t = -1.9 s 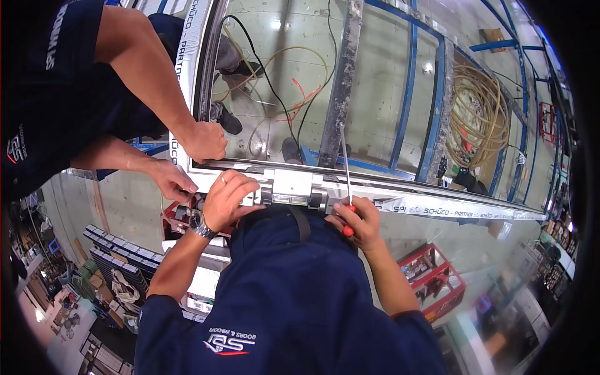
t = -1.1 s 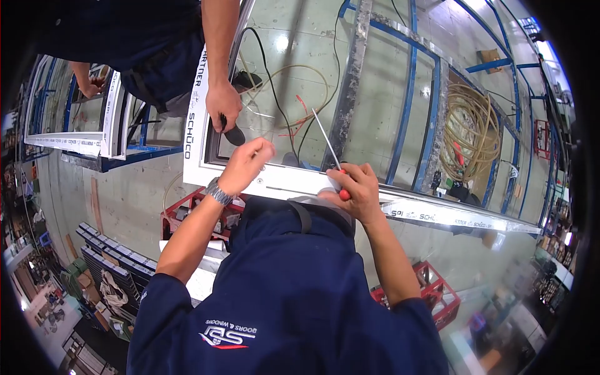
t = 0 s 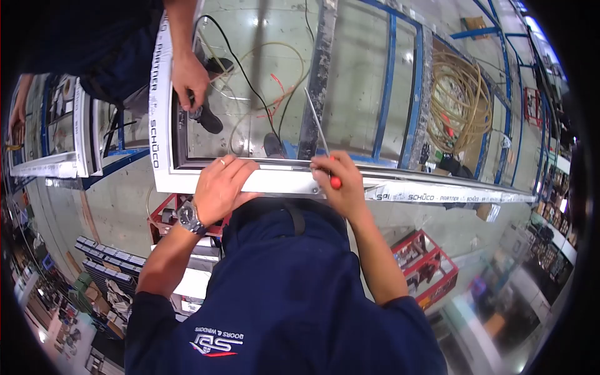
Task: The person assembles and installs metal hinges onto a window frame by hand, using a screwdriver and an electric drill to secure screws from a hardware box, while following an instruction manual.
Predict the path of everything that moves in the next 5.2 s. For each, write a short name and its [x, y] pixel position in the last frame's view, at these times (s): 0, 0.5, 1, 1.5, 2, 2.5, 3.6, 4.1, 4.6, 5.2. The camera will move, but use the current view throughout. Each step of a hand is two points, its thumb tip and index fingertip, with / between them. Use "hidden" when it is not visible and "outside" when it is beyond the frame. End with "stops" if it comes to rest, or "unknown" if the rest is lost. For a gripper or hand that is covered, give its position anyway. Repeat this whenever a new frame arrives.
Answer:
red-handled screwdriver: [325, 148] [304, 198] [353, 239] [365, 239] [360, 282] [377, 270] [379, 299] [370, 308] [394, 293] [441, 249]
silver window frame hinge: [284, 172] [275, 183] [271, 176] [266, 173] stops
red tool cart with gray tray: [189, 246] [189, 246] [189, 246] [189, 246] [189, 246] [189, 246] [209, 243] [216, 249] [228, 249] [253, 245]
left hand: [257, 192]/[254, 166] [255, 207]/[250, 178] [258, 219]/[238, 199] [267, 266]/[251, 253] [245, 266]/[239, 259] [263, 261]/[260, 251] [219, 316]/[223, 306] [225, 310]/[230, 299] [250, 302]/[254, 288] [286, 285]/[287, 271]
right hand: [317, 174]/[318, 160] [313, 220]/[311, 218] [350, 250]/[356, 238] [362, 247]/[364, 239] [359, 279]/[359, 275] [372, 277]/[373, 269] [373, 300]/[375, 294] [368, 309]/[369, 304] [393, 296]/[394, 291] [439, 254]/[439, 248]

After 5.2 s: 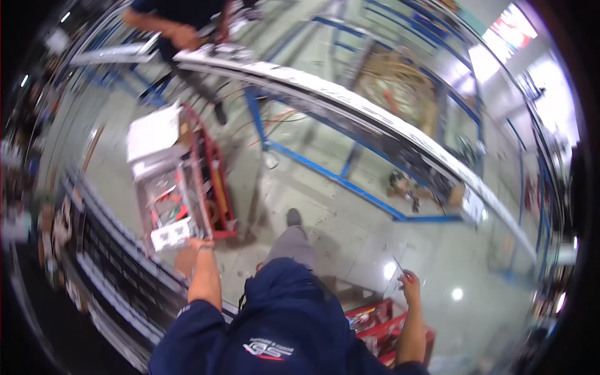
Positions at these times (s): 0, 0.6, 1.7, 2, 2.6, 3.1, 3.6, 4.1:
red-handled screwdriver: [404, 272] [412, 283] [271, 144] [202, 175] hidden hidden hidden hidden
white cardboard hardware box with brown flaps: [157, 133] [157, 133] [157, 133] [157, 133] [162, 140] [158, 145] [182, 162] [206, 187]
left hand: [184, 236]/[196, 230] [208, 222]/[219, 214] [206, 230]/[194, 244] [178, 230]/[172, 239] [149, 137]/[162, 139] [135, 144]/[143, 142] [157, 177]/[166, 160] [182, 204]/[188, 190]
right hand: [401, 278]/[403, 272] [413, 283]/[412, 280] [289, 150]/[274, 147] [214, 172]/[197, 172] [298, 106]/[295, 103] [279, 110]/[277, 104] [156, 102]/[151, 100] [173, 129]/[165, 122]

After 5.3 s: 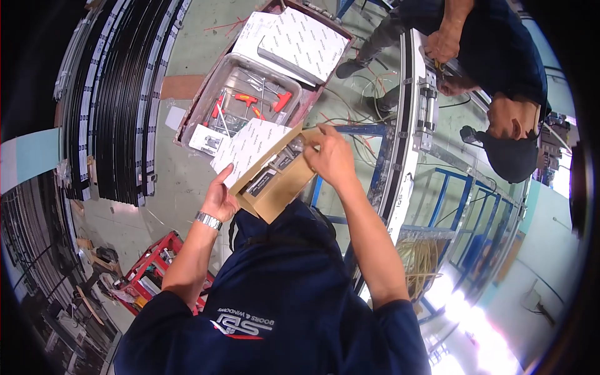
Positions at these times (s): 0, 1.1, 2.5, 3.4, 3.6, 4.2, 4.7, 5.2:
white cardboard hardware box with brown flaps: [264, 167] [213, 176] [177, 116] [160, 148] [155, 179] [117, 227] [66, 171] [91, 44]
silver and black hinge: [286, 157] [234, 168] [250, 121] [250, 109] [250, 110] [245, 109] stops
printed instruction sheet: hidden hidden hidden hidden [262, 173] [236, 180] [245, 195] [152, 91]
left hand: [230, 166]/[248, 166] [188, 188]/[202, 183] [150, 133]/[161, 123] [136, 172]/[151, 154] [128, 206]/[143, 183] [106, 246]/[112, 228] [61, 189]/[69, 177] [79, 58]/[92, 50]
right hand: [309, 149]/[310, 143] [240, 160]/[243, 153] [295, 145]/[299, 128] [275, 132]/[275, 120] [275, 133]/[275, 120] [245, 180]/[266, 163] [251, 187]/[258, 192] [164, 89]/[191, 68]

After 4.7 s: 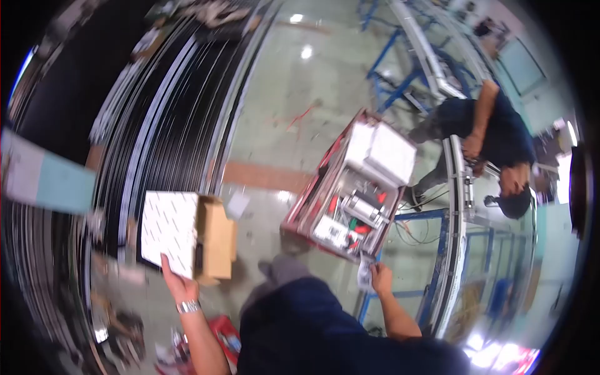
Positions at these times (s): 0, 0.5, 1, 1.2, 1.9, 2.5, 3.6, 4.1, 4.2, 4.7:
white cardboard hardware box with brown flaps: [187, 236] [245, 116] [240, 36] [260, 4] outside [422, 6] [445, 65] [445, 65] [445, 65] hidden
printed instruction sheet: [367, 272] [320, 183] [330, 90] [329, 52] [380, 33] [399, 44] hidden outside outside outside
left hand: [163, 255]/[173, 242] [218, 110]/[226, 110] [218, 32]/[228, 35] [246, 5]/[257, 7] outside [418, 1]/[417, 4] [417, 14]/[420, 19] outside outside outside
right hand: [372, 265]/[376, 268] [328, 183]/[351, 171] [338, 93]/[346, 91] [333, 54]/[340, 54] [378, 35]/[383, 39] [400, 46]/[406, 51] [387, 6]/[391, 9] outside outside outside

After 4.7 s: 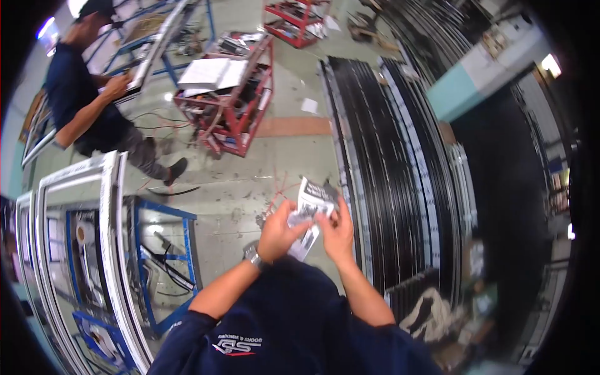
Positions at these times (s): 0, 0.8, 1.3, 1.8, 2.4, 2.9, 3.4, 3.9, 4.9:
printed instruction sheet: [309, 216] [334, 70] [325, 35] [304, 10] outside outside outside outside outside
left hand: [310, 224]/[303, 207] [317, 57]/[318, 59] [309, 34]/[307, 37] [293, 4]/[285, 5] [269, 3]/[269, 6] [255, 10]/[257, 17] [229, 11]/[231, 15] [172, 2]/[173, 2] [150, 2]/[149, 4]
right hand: [319, 217]/[334, 196] [362, 69]/[357, 74] [332, 27]/[332, 14] [316, 1]/[316, 2] outside outside outside outside outside/[156, 1]

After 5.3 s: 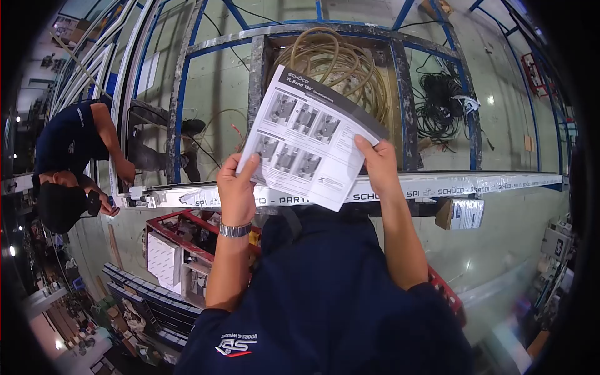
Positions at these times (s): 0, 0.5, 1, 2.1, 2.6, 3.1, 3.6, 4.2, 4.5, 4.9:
printed instruction sheet: [312, 139] [324, 155] [325, 161] [326, 165] [326, 168] stops
left hand: [254, 156]/[255, 154] [272, 159]/[278, 165] [274, 168]/[281, 171] [276, 174]/[284, 181] [277, 176]/[284, 184] [277, 182]/[286, 184] [278, 183]/[287, 181] [281, 180]/[289, 185] [280, 184]/[289, 183] [280, 188]/[289, 183]
right hand: [357, 137]/[349, 135] [367, 132]/[359, 127] [369, 148]/[360, 145] stops

